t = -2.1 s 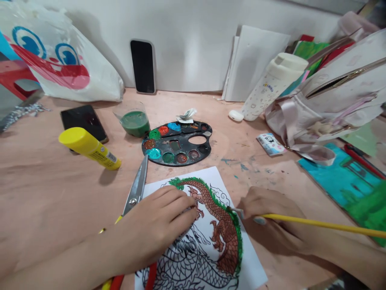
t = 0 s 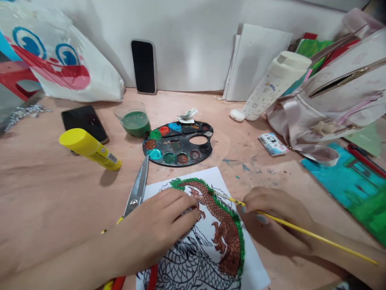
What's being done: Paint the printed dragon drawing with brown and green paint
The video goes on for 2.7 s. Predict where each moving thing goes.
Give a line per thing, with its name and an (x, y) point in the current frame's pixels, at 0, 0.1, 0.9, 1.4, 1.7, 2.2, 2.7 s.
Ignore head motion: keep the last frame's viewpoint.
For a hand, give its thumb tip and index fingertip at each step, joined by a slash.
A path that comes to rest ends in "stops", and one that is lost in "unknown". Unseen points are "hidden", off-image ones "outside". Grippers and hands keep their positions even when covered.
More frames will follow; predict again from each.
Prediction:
yellow-handled paintbrush: (282, 222) (284, 220) (256, 214) (247, 213) (253, 212) (233, 207) (233, 205)
right hand: (266, 220)/(247, 218) (271, 217)/(252, 215) (256, 216)/(233, 209) (252, 218)/(229, 209) (259, 218)/(243, 214) (252, 223)/(226, 210) (250, 220)/(235, 216)

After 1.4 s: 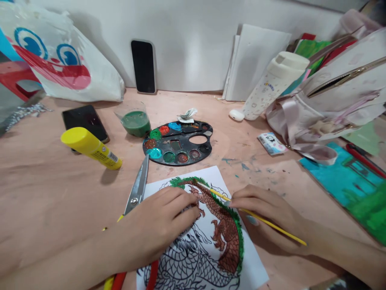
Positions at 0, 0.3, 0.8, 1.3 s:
yellow-handled paintbrush: (246, 211) (251, 210) (232, 205) (232, 203)
right hand: (251, 216)/(228, 207) (257, 216)/(241, 211) (251, 221)/(225, 208) (248, 218)/(234, 214)

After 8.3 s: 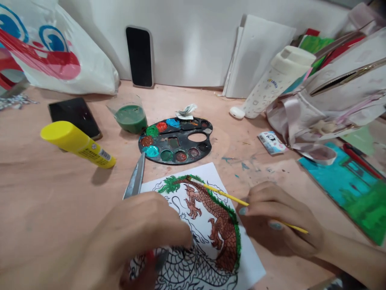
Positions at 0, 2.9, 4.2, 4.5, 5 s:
yellow-handled paintbrush: (244, 203) (292, 212) (304, 211) (310, 220) (312, 218)
right hand: (277, 226)/(244, 217) (288, 216)/(264, 215) (273, 212)/(258, 219) (278, 219)/(263, 229) (280, 217)/(267, 228)

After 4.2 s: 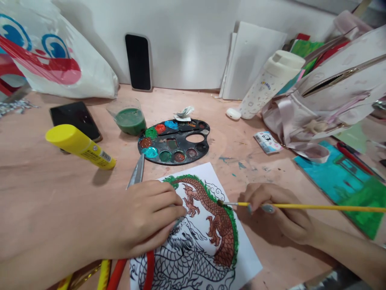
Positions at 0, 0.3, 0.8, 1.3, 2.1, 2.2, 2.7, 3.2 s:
yellow-handled paintbrush: (296, 206) (300, 213) (302, 212) (303, 227) (308, 245) (305, 237) (306, 234) (307, 228)
right hand: (267, 208)/(253, 216) (271, 214)/(258, 224) (273, 212)/(262, 223) (274, 224)/(260, 233) (284, 246)/(268, 249) (282, 242)/(266, 243) (279, 236)/(263, 242) (275, 232)/(262, 239)

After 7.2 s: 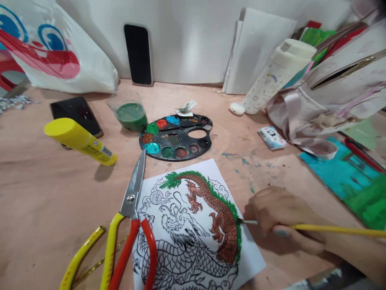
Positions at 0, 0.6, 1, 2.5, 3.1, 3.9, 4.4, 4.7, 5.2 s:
yellow-handled paintbrush: (311, 228) (312, 226) (291, 207) (259, 199) (257, 195) (298, 184) (284, 180) (281, 189) (278, 230)
right hand: (281, 235)/(271, 247) (280, 237)/(272, 238) (298, 217)/(276, 217) (282, 195)/(256, 214) (280, 189)/(253, 208) (305, 178)/(290, 200) (286, 168)/(279, 191) (289, 175)/(282, 200) (289, 227)/(278, 251)

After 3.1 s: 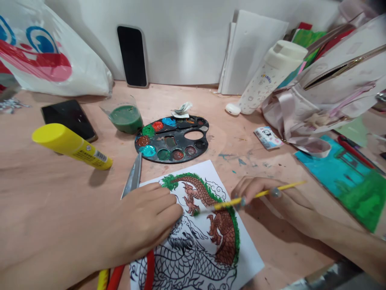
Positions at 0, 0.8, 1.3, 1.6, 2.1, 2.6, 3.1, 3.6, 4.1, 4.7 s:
yellow-handled paintbrush: (253, 197) (293, 185) (279, 180) (277, 190) (275, 232) (265, 231) (263, 231) (267, 227) (267, 226) (273, 219)
right hand: (275, 190)/(250, 210) (299, 178)/(286, 201) (281, 169)/(275, 192) (284, 176)/(278, 201) (285, 229)/(275, 253) (273, 226)/(267, 249) (268, 222)/(265, 245) (273, 223)/(267, 242) (269, 218)/(267, 241) (281, 211)/(282, 230)

